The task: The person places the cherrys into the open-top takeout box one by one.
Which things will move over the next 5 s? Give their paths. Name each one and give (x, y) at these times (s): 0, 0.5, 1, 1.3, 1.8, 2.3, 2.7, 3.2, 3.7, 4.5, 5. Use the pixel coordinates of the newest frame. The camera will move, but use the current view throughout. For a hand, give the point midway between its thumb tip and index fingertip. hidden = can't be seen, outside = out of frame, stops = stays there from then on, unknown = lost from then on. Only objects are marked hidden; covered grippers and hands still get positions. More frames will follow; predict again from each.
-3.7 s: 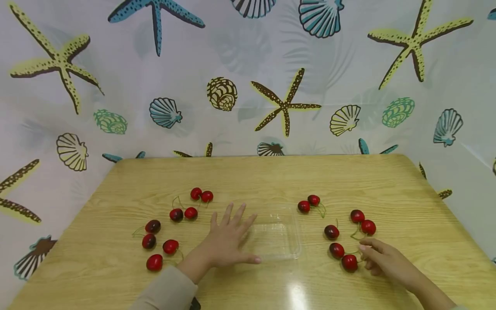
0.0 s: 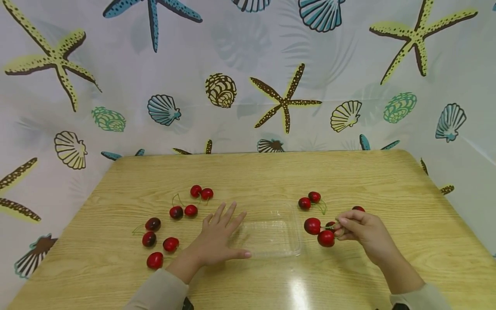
pair of red cherries joined at the stems: (319, 232) (305, 229) (294, 229) (288, 229) (281, 231) (275, 234) (271, 239) (270, 245) stops
right hand: (315, 212) (302, 210) (291, 209) (284, 208) (276, 209) (268, 210) (263, 214) (258, 221) (257, 225) (256, 219) (261, 216)

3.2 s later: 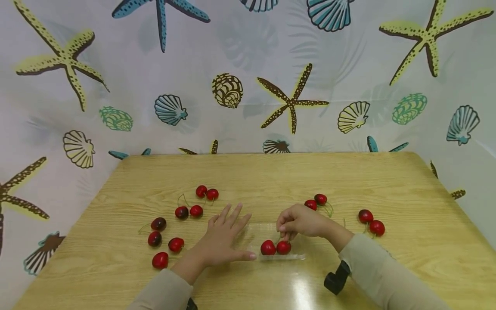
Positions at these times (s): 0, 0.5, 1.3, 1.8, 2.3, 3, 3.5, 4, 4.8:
right hand: (264, 223) (263, 226) (262, 220) (266, 217) (274, 212) (293, 207) (306, 202) (316, 201) (322, 205)

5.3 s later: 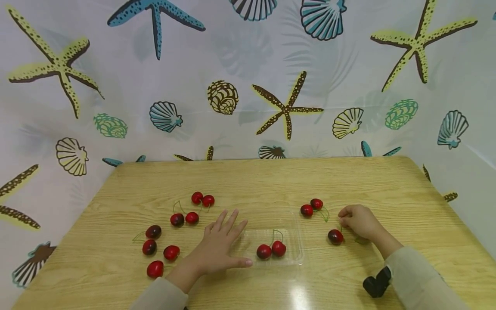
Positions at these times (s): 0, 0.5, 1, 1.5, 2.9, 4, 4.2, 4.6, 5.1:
single dark red cherry: (336, 237) (335, 239) (333, 243) (325, 243) (312, 227) (290, 230) (285, 233) (278, 235) (272, 236)
right hand: (317, 212) (315, 215) (313, 216) (312, 215) (308, 206) (287, 207) (283, 209) (275, 211) (267, 211)

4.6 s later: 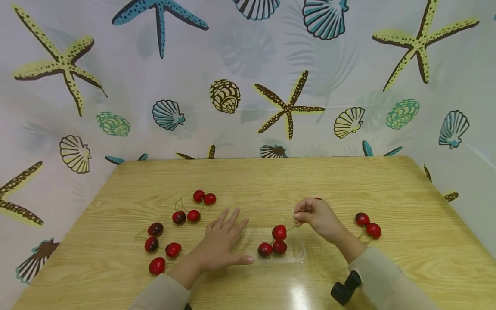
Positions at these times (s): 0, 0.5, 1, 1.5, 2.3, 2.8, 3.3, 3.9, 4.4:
single dark red cherry: (279, 232) (274, 234) (271, 235) (270, 232) (267, 229) stops
right hand: (277, 209) (269, 209) (264, 213) (263, 212) (271, 208) (285, 207) (296, 211) (312, 220) (325, 227)

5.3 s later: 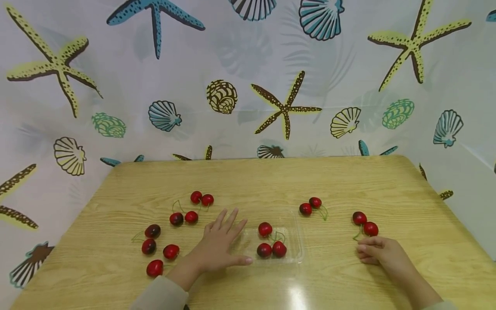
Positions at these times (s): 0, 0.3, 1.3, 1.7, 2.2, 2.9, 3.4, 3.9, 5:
pair of red cherries joined at the stems: (365, 224) (365, 224) (364, 220) (364, 218) (362, 215) (350, 209) (338, 207) (326, 208) (295, 222)
right hand: (334, 235) (339, 236) (342, 229) (345, 224) (345, 218) (335, 212) (326, 211) (316, 211) (290, 223)

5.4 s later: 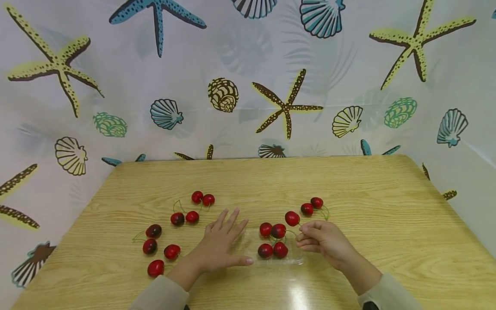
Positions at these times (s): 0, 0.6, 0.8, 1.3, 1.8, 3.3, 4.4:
pair of red cherries joined at the stems: (285, 225) (274, 227) (272, 229) (271, 232) (270, 235) stops
right hand: (281, 223) (271, 221) (269, 221) (268, 223) (266, 223) (284, 213) (303, 208)

